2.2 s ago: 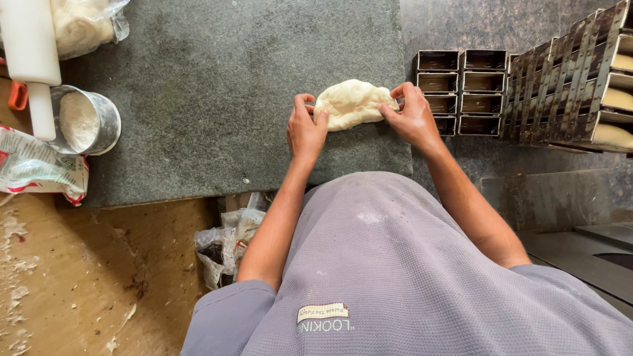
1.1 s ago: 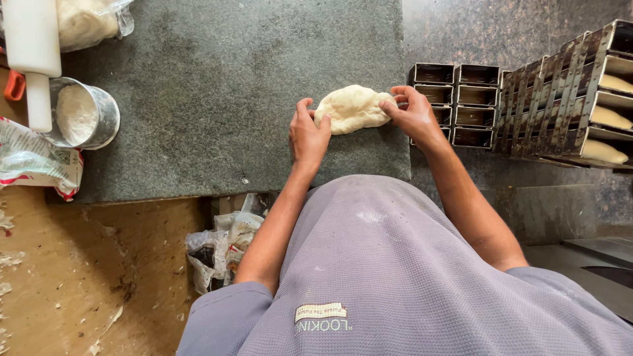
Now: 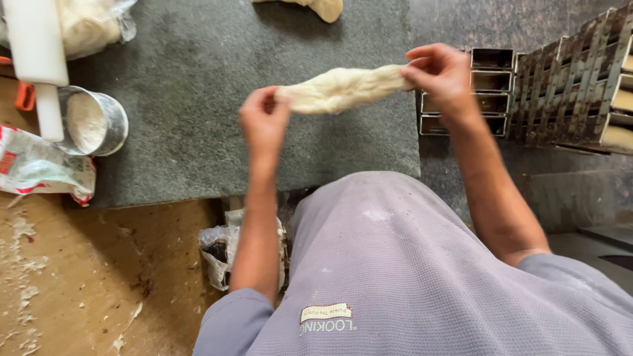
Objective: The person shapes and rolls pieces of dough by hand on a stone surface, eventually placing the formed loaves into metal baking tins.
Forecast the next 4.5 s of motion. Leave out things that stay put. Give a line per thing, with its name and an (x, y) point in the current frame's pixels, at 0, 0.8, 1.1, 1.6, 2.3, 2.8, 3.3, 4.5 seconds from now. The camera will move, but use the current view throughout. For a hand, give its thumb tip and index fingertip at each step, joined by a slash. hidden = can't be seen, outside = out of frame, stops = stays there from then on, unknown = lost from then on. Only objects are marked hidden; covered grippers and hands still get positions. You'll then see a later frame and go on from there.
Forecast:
pale dough piece: (343, 89) (339, 85) (348, 85) (349, 80) (323, 64) (341, 84) (336, 85) (344, 54)
left hand: (287, 94)/(282, 87) (345, 103)/(336, 85) (337, 9)/outside (348, 54)/(343, 56) (326, 57)/(323, 59) (340, 55)/(336, 47) (354, 94)/(349, 85) (355, 80)/(355, 61)
right hand: (404, 68)/(406, 54) (352, 103)/(346, 98) outside (350, 39)/(348, 44) (322, 51)/(325, 40) (339, 36)/(341, 39) (349, 76)/(357, 80) (353, 57)/(351, 51)

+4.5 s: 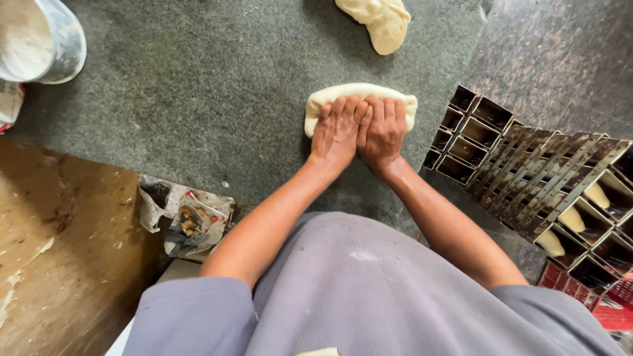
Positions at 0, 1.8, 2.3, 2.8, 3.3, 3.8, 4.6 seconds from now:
pale dough piece: (360, 104) (359, 122) (346, 102) (342, 107) (338, 121) (342, 120) (333, 97)
left hand: (356, 121)/(363, 102) outside (361, 49)/(346, 32) (350, 50)/(340, 17) (338, 124)/(330, 90) (339, 141)/(339, 111) (337, 99)/(331, 66)
right hand: (367, 109)/(367, 100) outside (365, 57)/(380, 45) (351, 49)/(368, 32) (326, 131)/(345, 91) (328, 145)/(346, 111) (321, 102)/(341, 64)

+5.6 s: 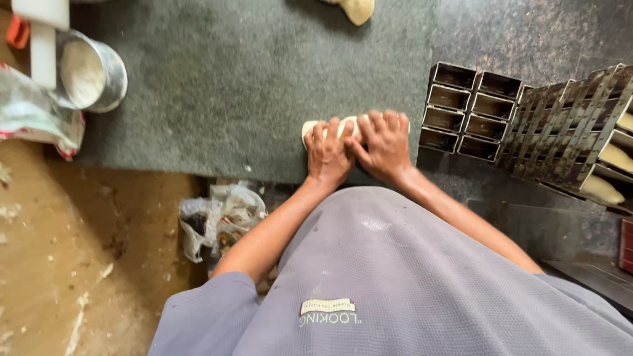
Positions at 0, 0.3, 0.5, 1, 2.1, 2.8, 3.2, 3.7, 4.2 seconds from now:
pale dough piece: (353, 129) (354, 108) (353, 98) (364, 108) (354, 80) (333, 122) (435, 159) (596, 147) outside
left hand: (356, 138)/(350, 121) (353, 87)/(344, 73) (347, 48)/(340, 36) (364, 82)/(352, 57) (354, 101)/(328, 66) (308, 118)/(295, 98) (407, 142)/(398, 127) (561, 134)/(549, 118) outside
right hand: (350, 139)/(361, 117) (354, 92)/(364, 71) (353, 50)/(370, 26) (368, 86)/(381, 68) (367, 102)/(384, 70) (365, 128)/(368, 112) (460, 178)/(466, 164) (617, 168)/(624, 159) outside

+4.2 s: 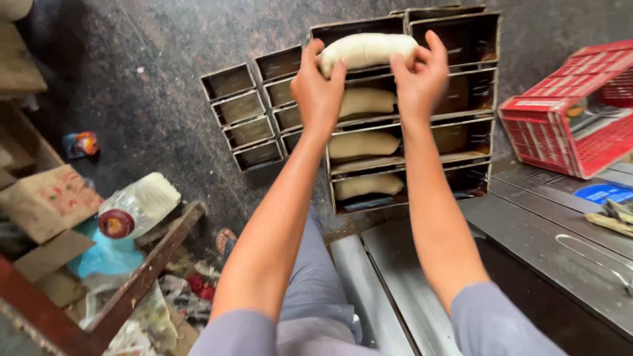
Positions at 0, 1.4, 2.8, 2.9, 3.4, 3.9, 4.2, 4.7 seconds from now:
pale dough piece: (368, 49) (338, 21) stops
left hand: (342, 61)/(313, 41) outside outside outside outside outside outside outside
right hand: (393, 62)/(428, 40) (165, 240)/(174, 233) outside outside outside outside outside outside

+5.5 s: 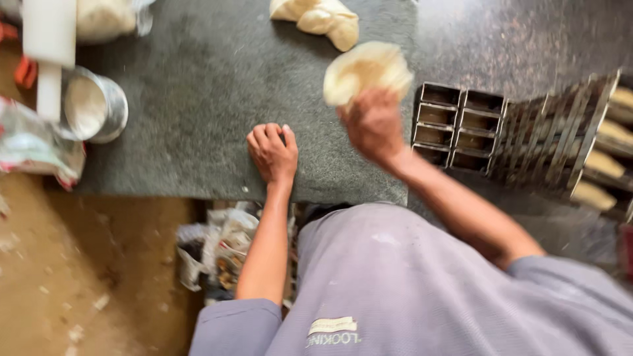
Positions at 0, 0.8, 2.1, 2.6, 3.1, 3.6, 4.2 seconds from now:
pale dough piece: (367, 73) (351, 88) (361, 149) (365, 148) (348, 152) (360, 139) (365, 137)
left hand: (285, 128)/(276, 134) (282, 116)/(271, 121) (363, 113)/(359, 83) (327, 114)/(322, 107) (320, 140)/(304, 141) (348, 146)/(342, 129) (358, 102)/(353, 90)
right hand: (346, 118)/(359, 111) (339, 74)/(351, 64) (354, 125)/(367, 93) (411, 106)/(408, 104) (383, 144)/(390, 142) (378, 136)/(393, 121) (392, 97)/(404, 79)

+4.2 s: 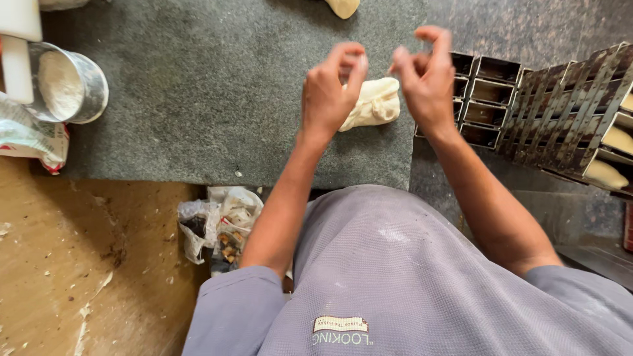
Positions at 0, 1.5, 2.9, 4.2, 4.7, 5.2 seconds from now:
pale dough piece: (370, 103) (391, 82) (371, 88) (354, 77) (354, 76) (350, 71)
left hand: (363, 64)/(358, 50) (386, 59)/(379, 60) (318, 62)/(316, 58) (365, 108)/(363, 101) (369, 108)/(363, 98) (370, 104)/(358, 87)
right hand: (401, 58)/(414, 37) (408, 45)/(402, 55) (417, 7)/(399, 21) (371, 103)/(367, 92) (369, 103)/(366, 83) (361, 95)/(360, 81)

